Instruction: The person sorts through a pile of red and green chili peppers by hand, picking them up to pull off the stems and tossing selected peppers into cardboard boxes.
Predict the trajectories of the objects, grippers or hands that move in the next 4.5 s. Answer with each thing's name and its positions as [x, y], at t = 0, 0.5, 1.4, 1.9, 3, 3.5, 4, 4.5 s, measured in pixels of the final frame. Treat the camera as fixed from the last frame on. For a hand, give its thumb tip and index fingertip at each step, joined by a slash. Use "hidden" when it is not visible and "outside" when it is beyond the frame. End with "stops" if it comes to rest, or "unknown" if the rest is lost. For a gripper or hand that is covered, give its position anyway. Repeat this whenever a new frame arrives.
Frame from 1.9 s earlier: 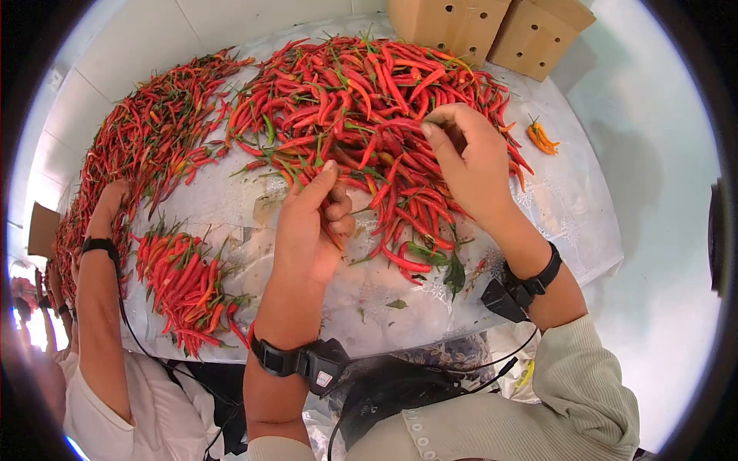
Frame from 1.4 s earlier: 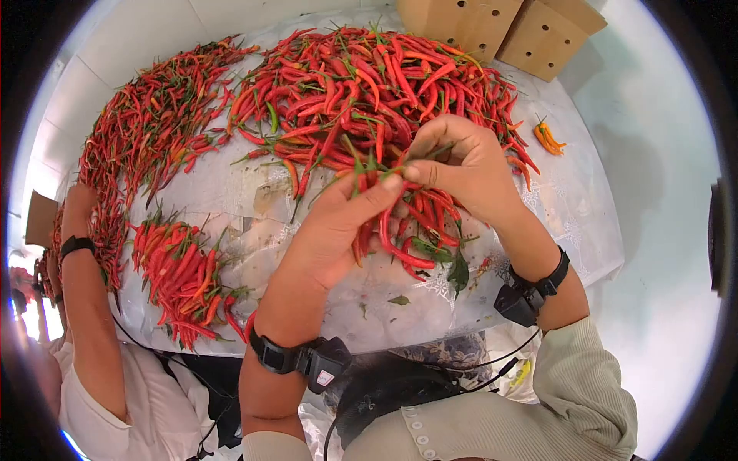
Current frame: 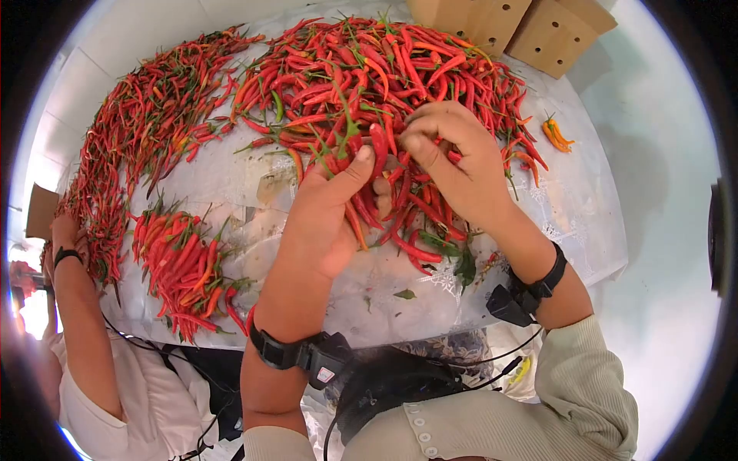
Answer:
bunch of red chili peppers: [353, 182] [335, 178] [331, 177] [326, 170] [335, 174] [306, 181] [318, 181] [360, 186]
left hand: [362, 148]/[374, 140] [348, 151]/[352, 139] [334, 146]/[345, 139] [317, 148]/[326, 126] [343, 153]/[350, 138] [305, 145]/[305, 144] [327, 144]/[332, 140] [382, 172]/[379, 155]
right hand: [413, 145]/[414, 134] [442, 122]/[449, 96] [419, 156]/[423, 139] [416, 166]/[407, 152] [394, 182]/[395, 174] [393, 210]/[385, 193] [390, 194]/[387, 179] [406, 174]/[424, 149]

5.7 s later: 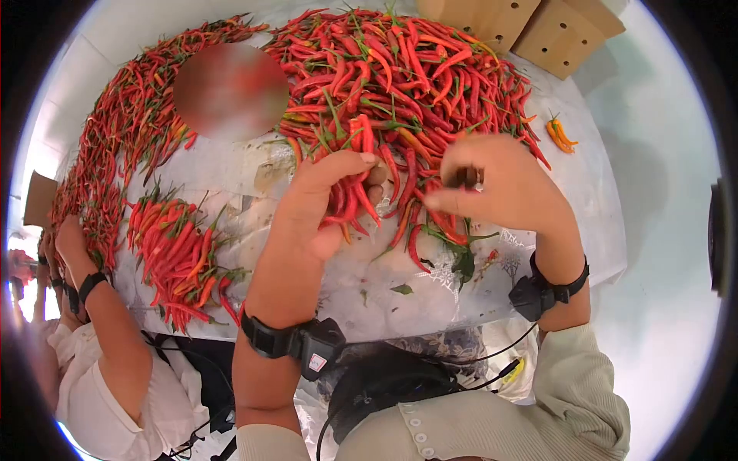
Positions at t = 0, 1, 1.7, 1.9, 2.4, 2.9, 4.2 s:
bunch of red chili peppers: [348, 179] [344, 174] [344, 180] [342, 185] [349, 185] [349, 178] [333, 171]
long red chili pepper: hidden [460, 80] [576, 33] hidden hidden hidden hidden
left hand: [364, 154]/[370, 152] [355, 152]/[358, 150] [354, 152]/[357, 146] [355, 150]/[355, 143] [365, 159]/[364, 142] [364, 148]/[367, 144] [332, 135]/[340, 141]
right hand: [439, 199]/[464, 186] [473, 120]/[458, 128] [572, 57]/[553, 48] unknown

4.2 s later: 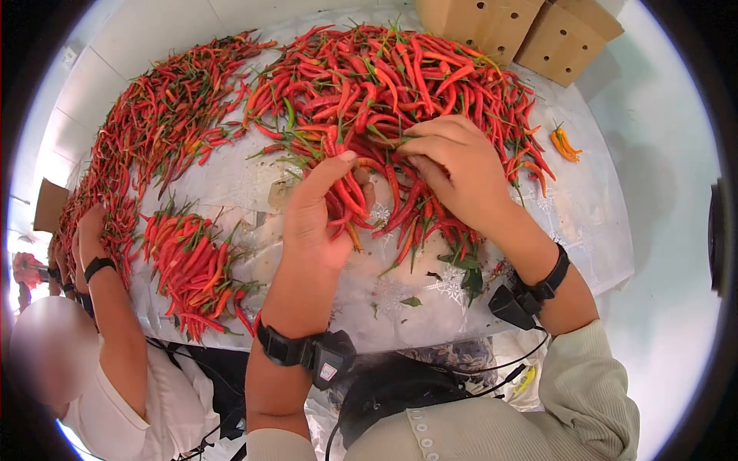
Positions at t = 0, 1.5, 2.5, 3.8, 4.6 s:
bunch of red chili peppers: [344, 190] [357, 194] [359, 188] [340, 187] [346, 197]
red chili pepper: hidden [408, 199] [383, 158] hidden hidden
left hand: [341, 156]/[349, 161] [383, 182]/[383, 162] [380, 169]/[383, 148] [348, 153]/[353, 147] [357, 160]/[360, 155]
right hand: [421, 161]/[413, 146] [428, 177]/[426, 166] [389, 213]/[399, 199] [471, 129]/[477, 126] [447, 157]/[447, 141]

